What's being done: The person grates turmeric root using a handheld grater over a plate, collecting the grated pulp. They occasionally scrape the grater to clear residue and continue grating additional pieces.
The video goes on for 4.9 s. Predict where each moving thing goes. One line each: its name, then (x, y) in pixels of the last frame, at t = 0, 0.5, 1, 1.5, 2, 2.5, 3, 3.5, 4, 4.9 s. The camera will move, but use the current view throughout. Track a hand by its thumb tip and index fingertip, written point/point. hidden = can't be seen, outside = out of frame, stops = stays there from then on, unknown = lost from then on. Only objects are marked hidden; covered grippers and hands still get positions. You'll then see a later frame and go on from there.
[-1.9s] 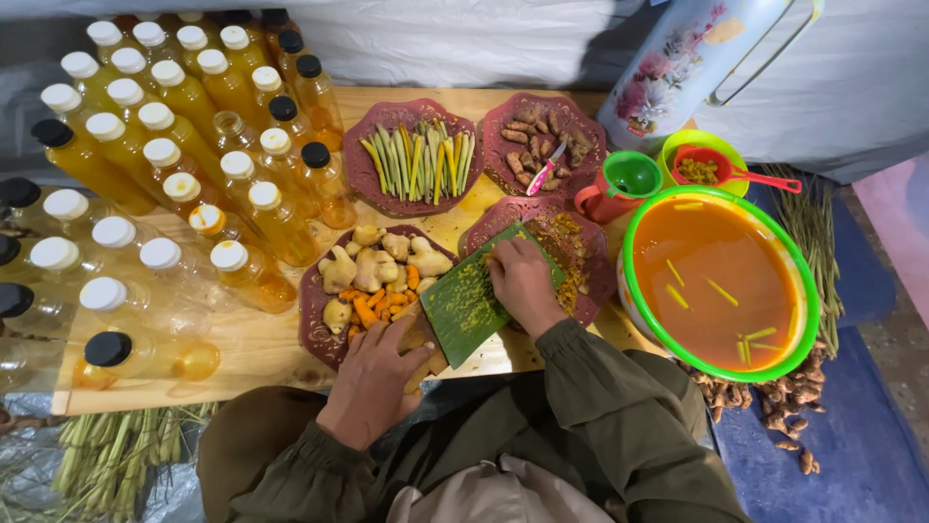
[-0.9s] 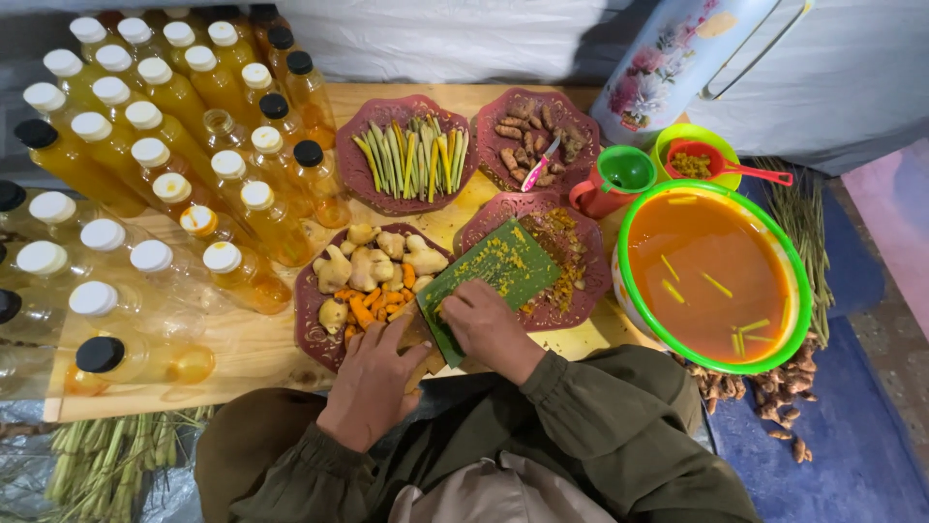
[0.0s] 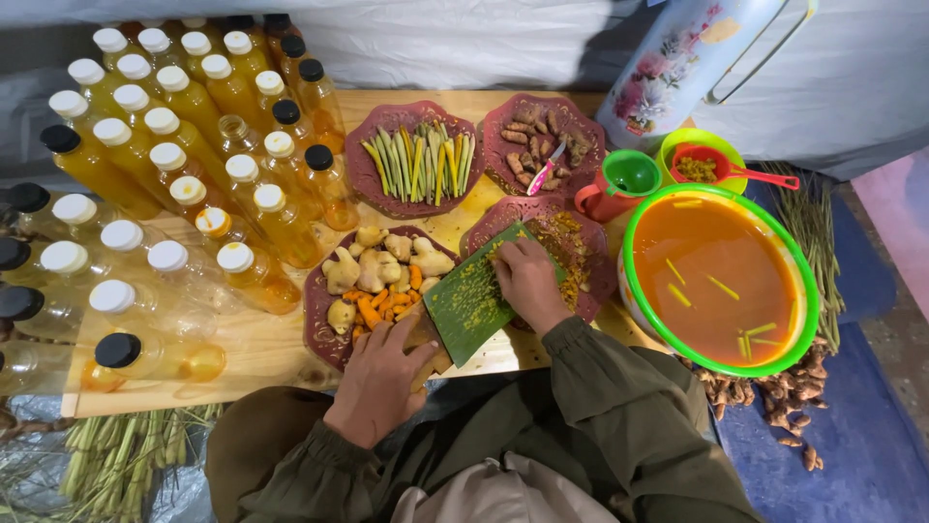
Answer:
small piece of turmeric root: (502, 260) (461, 299) (499, 263) (510, 259) (486, 277) (500, 263) (475, 284) (485, 279) (494, 265) (494, 269)
right hand: (497, 259)/(502, 267) (459, 300)/(471, 316) (496, 264)/(503, 270) (509, 266)/(511, 251) (483, 282)/(484, 278) (501, 266)/(502, 269) (472, 290)/(475, 292) (481, 286)/(480, 265) (514, 263)/(509, 243) (495, 264)/(502, 247)

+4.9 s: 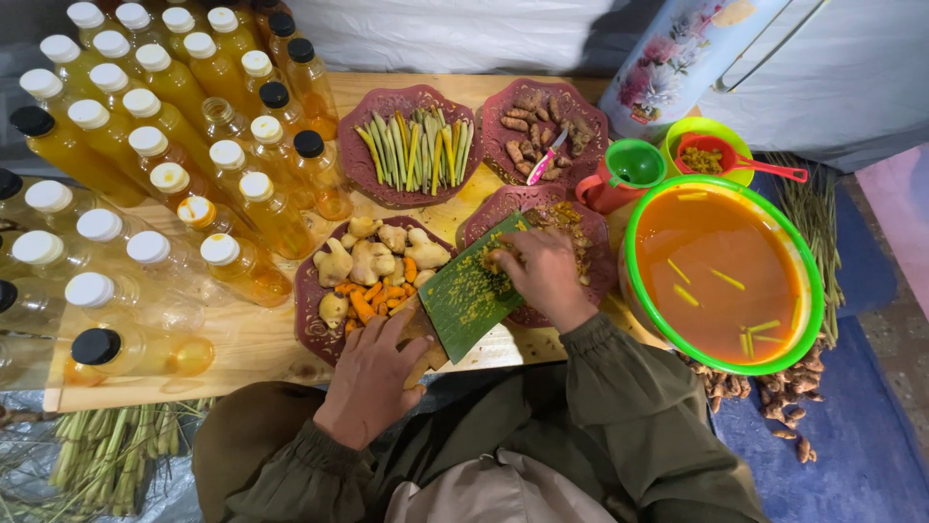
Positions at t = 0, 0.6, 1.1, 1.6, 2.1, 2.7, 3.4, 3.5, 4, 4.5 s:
small piece of turmeric root: (492, 260) (450, 306) (468, 278) (495, 254) (492, 259) (464, 295) (453, 308) (483, 281) (451, 312) (499, 266)
right hand: (494, 255)/(501, 238) (451, 307)/(456, 309) (460, 283)/(464, 284) (495, 256)/(503, 263) (490, 262)/(491, 266) (462, 295)/(469, 304) (451, 311)/(459, 318) (476, 286)/(479, 285) (447, 313)/(455, 321) (496, 268)/(502, 273)

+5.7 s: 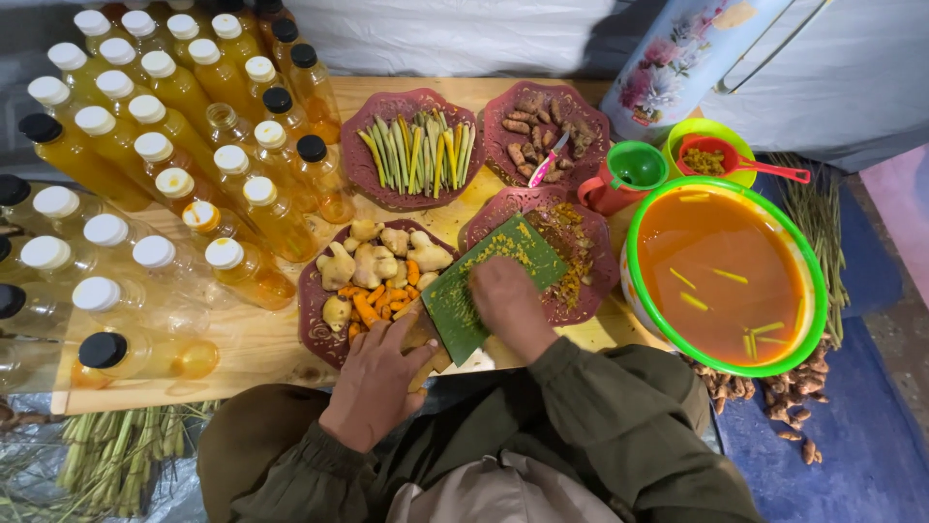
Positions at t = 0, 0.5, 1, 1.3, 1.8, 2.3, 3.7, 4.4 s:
small piece of turmeric root: (478, 276) (451, 303) (490, 263) (443, 306) (488, 262) (456, 294) (493, 264) (492, 260)
right hand: (475, 278)/(480, 289) (446, 306)/(451, 309) (485, 266)/(492, 271) (440, 307)/(448, 315) (484, 263)/(491, 269) (453, 293)/(460, 307) (490, 266)/(497, 272) (488, 262)/(496, 268)

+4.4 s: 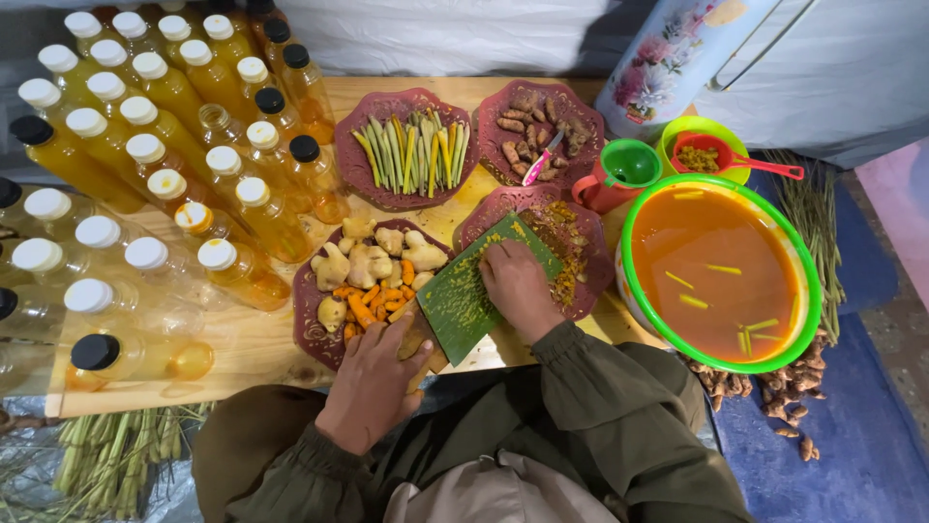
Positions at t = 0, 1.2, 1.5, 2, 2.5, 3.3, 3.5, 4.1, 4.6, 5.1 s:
small piece of turmeric root: (489, 260) (440, 311) (490, 258) (454, 299) (496, 262) (502, 273) (464, 304) (497, 281) (516, 268) (454, 316)
right hand: (485, 262)/(493, 268) (437, 317)/(448, 318) (488, 262)/(494, 270) (453, 304)/(457, 315) (493, 263)/(498, 270) (502, 273)/(507, 282) (460, 306)/(477, 318) (494, 283)/(501, 289) (517, 273)/(522, 281) (454, 315)/(464, 329)

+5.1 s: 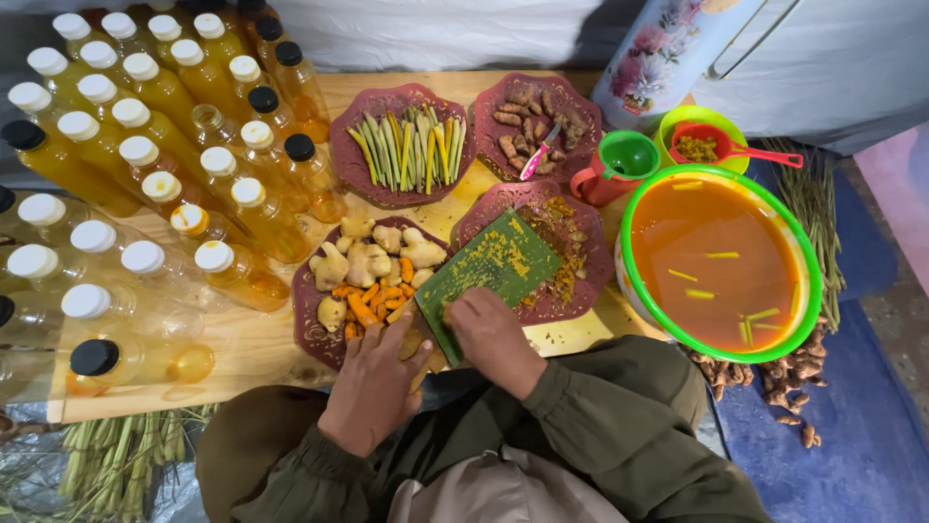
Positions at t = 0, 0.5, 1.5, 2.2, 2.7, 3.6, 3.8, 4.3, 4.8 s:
small piece of turmeric root: (450, 312) (492, 271) (487, 263) (492, 261) (488, 260) (471, 272) (489, 257) (455, 289) (446, 297)
right hand: (451, 312)/(461, 326) (492, 273)/(497, 281) (485, 265)/(490, 269) (492, 260)/(497, 269) (494, 260)/(493, 269) (479, 277)/(472, 290) (487, 259)/(491, 265) (462, 338)/(452, 302) (439, 300)/(450, 308)

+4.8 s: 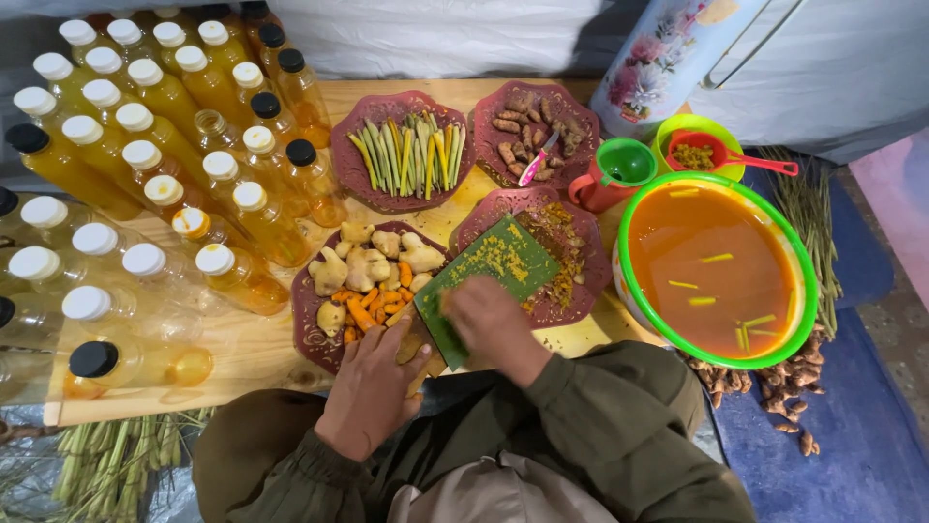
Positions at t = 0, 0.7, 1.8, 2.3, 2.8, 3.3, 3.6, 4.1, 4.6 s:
small piece of turmeric root: (447, 302) (472, 278) (488, 267) (452, 303) (477, 276) (488, 267) (455, 298) (492, 273) (496, 260)
right hand: (440, 305)/(450, 313) (467, 279)/(469, 279) (488, 270)/(492, 279) (452, 304)/(456, 315) (471, 282)/(476, 286) (486, 267)/(491, 275) (449, 304)/(458, 305) (486, 270)/(488, 270) (515, 247)/(499, 251)

